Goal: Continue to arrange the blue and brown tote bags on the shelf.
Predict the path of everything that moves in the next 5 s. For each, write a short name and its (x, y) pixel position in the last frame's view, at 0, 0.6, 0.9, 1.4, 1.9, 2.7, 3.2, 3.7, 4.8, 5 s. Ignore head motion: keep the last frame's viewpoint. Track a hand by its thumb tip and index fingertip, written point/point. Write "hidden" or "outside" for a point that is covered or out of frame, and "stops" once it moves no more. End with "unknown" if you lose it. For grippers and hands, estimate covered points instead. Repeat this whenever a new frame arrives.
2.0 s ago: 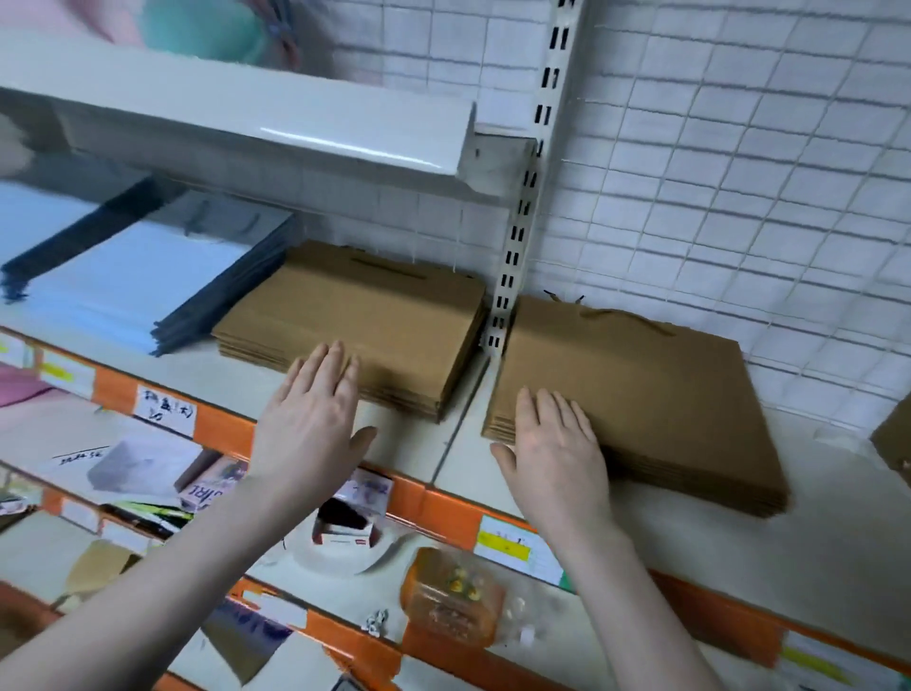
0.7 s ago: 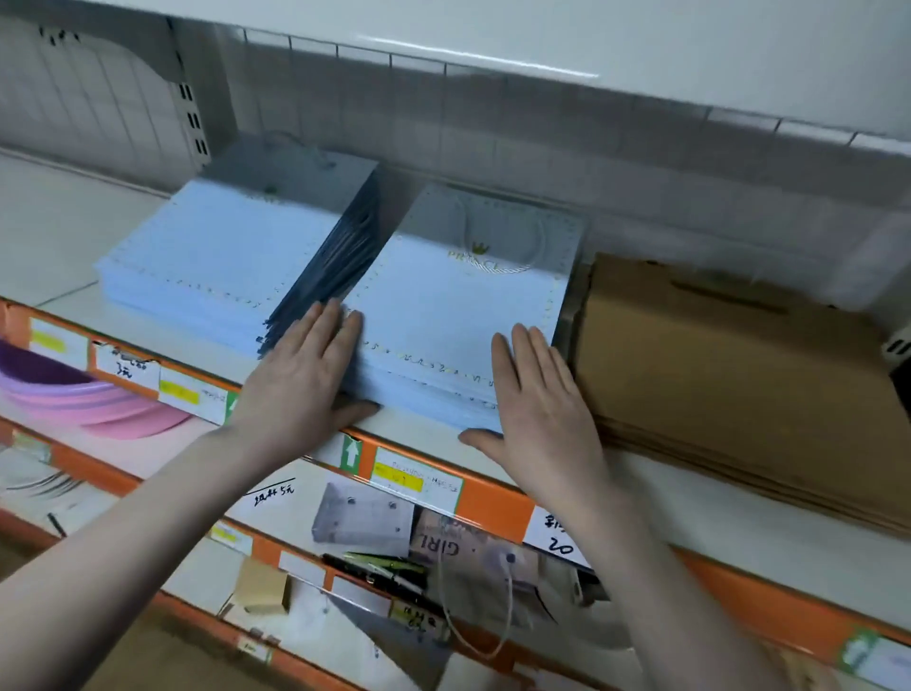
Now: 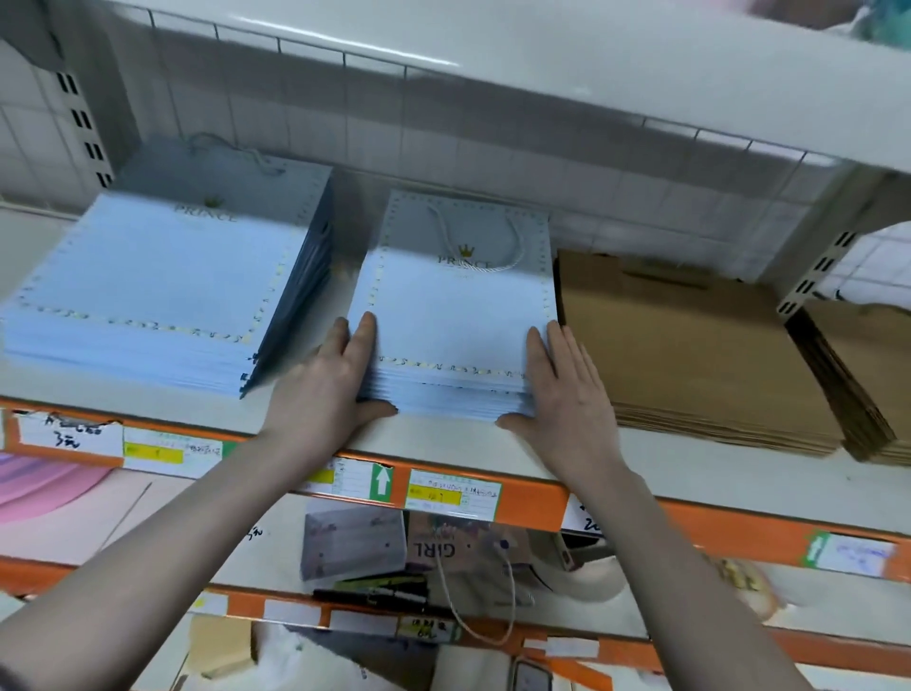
stack of light blue PRINCE gift bags: (455, 299) (452, 304) (446, 305) (446, 305) (437, 301) (438, 301) (439, 301) stops
left hand: (397, 401)/(366, 306) (377, 417)/(325, 311) (372, 416)/(325, 315) (370, 419)/(326, 316) (359, 414)/(320, 312) (367, 408)/(323, 306) (374, 404)/(334, 294) (374, 383)/(337, 292) (394, 370)/(382, 319) (378, 421)/(392, 327)
right hand: (493, 406)/(532, 317) (481, 425)/(547, 356) (480, 433)/(540, 350) (473, 433)/(520, 375) (470, 436)/(495, 374) (489, 413)/(526, 333) (487, 403)/(519, 323) (481, 390)/(502, 325) (464, 425)/(480, 352) (487, 444)/(482, 353)

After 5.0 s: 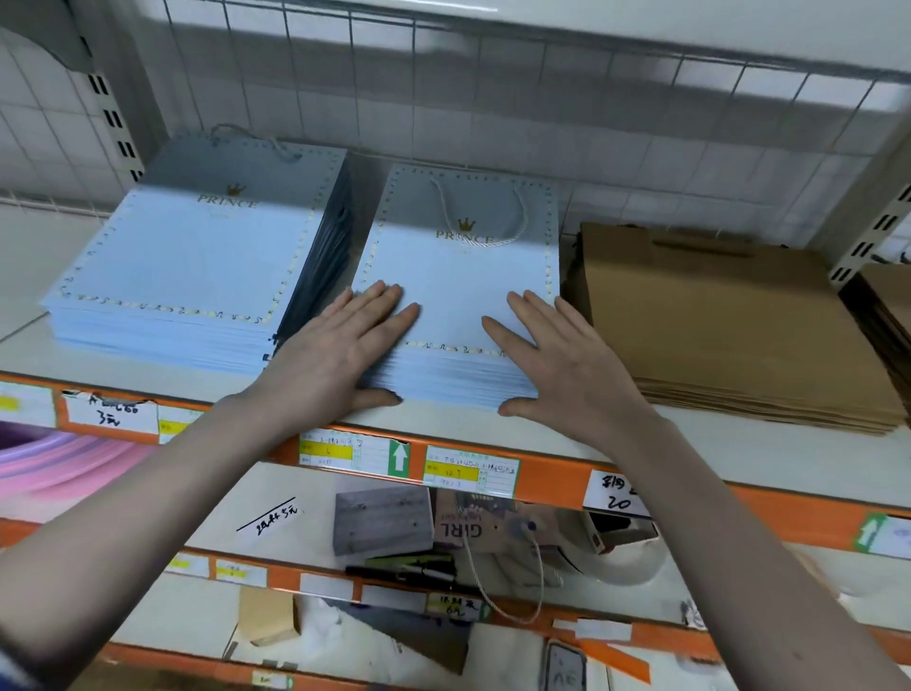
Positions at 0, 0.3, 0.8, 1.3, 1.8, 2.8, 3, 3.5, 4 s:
stack of light blue PRINCE gift bags: (460, 274) (458, 273) (454, 281) (466, 281) (485, 284) (461, 283) (457, 284) stops
left hand: (397, 400)/(407, 306) (376, 390)/(403, 299) (364, 401)/(387, 311) (428, 410)/(406, 318) (443, 405)/(367, 319) (389, 408)/(335, 324) (384, 407)/(324, 311) (380, 400)/(337, 320) (375, 400)/(327, 318)
right hand: (507, 423)/(500, 330) (511, 419)/(501, 337) (489, 400)/(563, 313) (493, 409)/(556, 326) (509, 426)/(560, 341) (501, 438)/(524, 366) (495, 433)/(547, 355) (485, 433)/(533, 366) (481, 426)/(546, 350)

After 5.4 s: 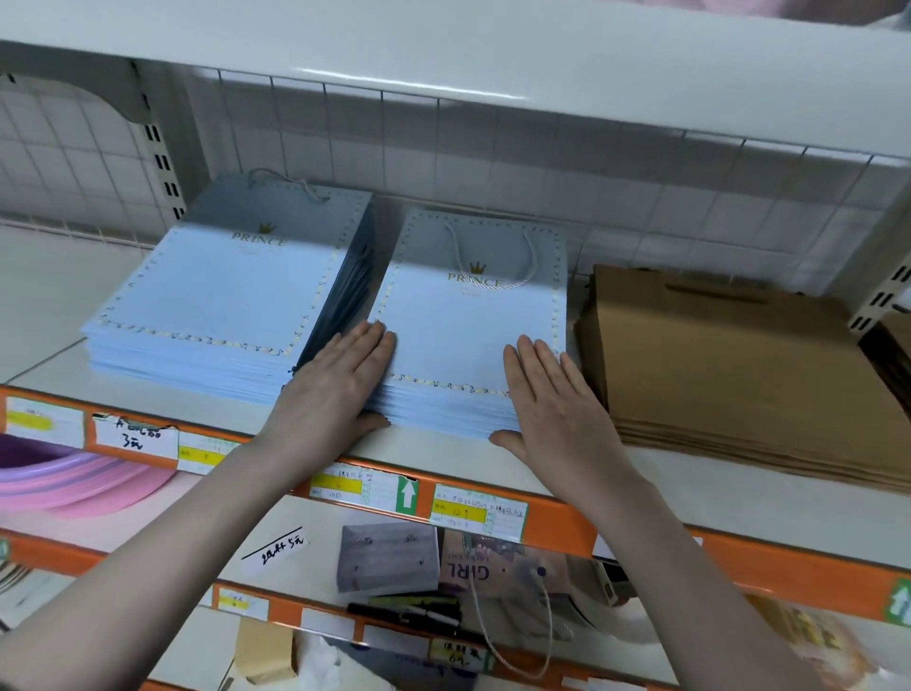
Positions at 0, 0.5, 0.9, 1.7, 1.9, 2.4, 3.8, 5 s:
stack of light blue PRINCE gift bags: (238, 281) (238, 281) (238, 281) (230, 272) (229, 270) (222, 269) (236, 270) (224, 273)
left hand: (371, 432)/(380, 344) (309, 441)/(282, 346) (162, 382)/(145, 299) (150, 360)/(140, 271) (145, 351)/(141, 271) (136, 354)/(145, 273) (161, 380)/(182, 287) (128, 376)/(96, 278)
right hand: (494, 453)/(522, 368) (412, 371)/(450, 319) (253, 328)/(316, 279) (284, 304)/(332, 302) (286, 296)/(330, 300) (294, 316)/(328, 323) (231, 391)/(281, 305) (274, 275)/(339, 286)

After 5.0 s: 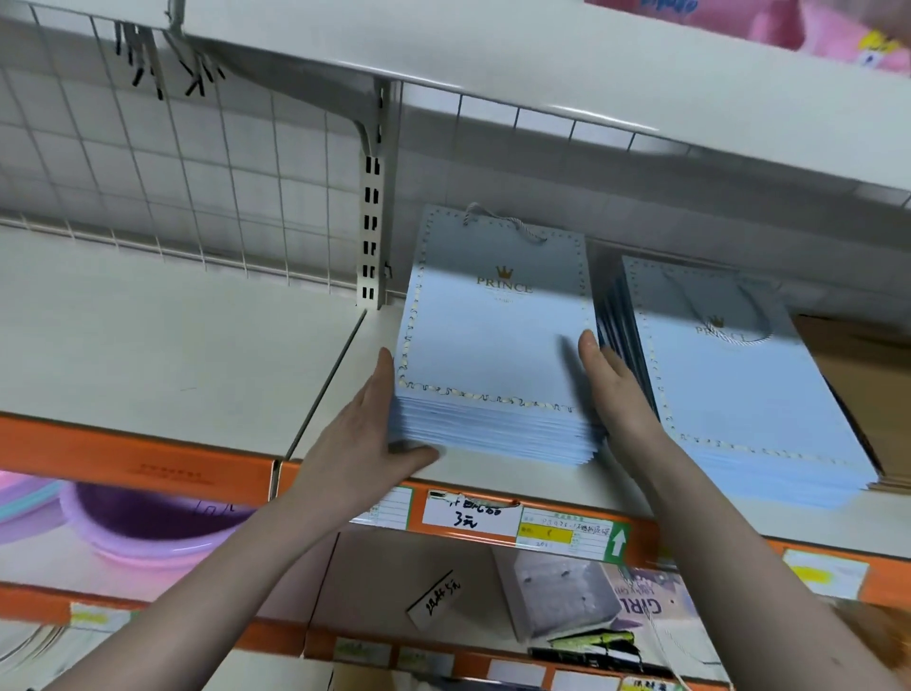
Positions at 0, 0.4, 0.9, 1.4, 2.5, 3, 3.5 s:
stack of light blue PRINCE gift bags: (498, 326) (501, 328) (463, 324) stops
left hand: (446, 446)/(389, 336) (447, 442)/(426, 350) (408, 450)/(386, 359) (411, 427)/(365, 351) (428, 408)/(402, 344) (426, 412)/(404, 339) (387, 450)/(410, 355)
right hand: (579, 334)/(593, 337) (596, 341)/(558, 352) (560, 320)/(511, 341) (551, 333)/(563, 319) (523, 420)/(526, 378) (516, 436)/(527, 375) (506, 449)/(520, 353)

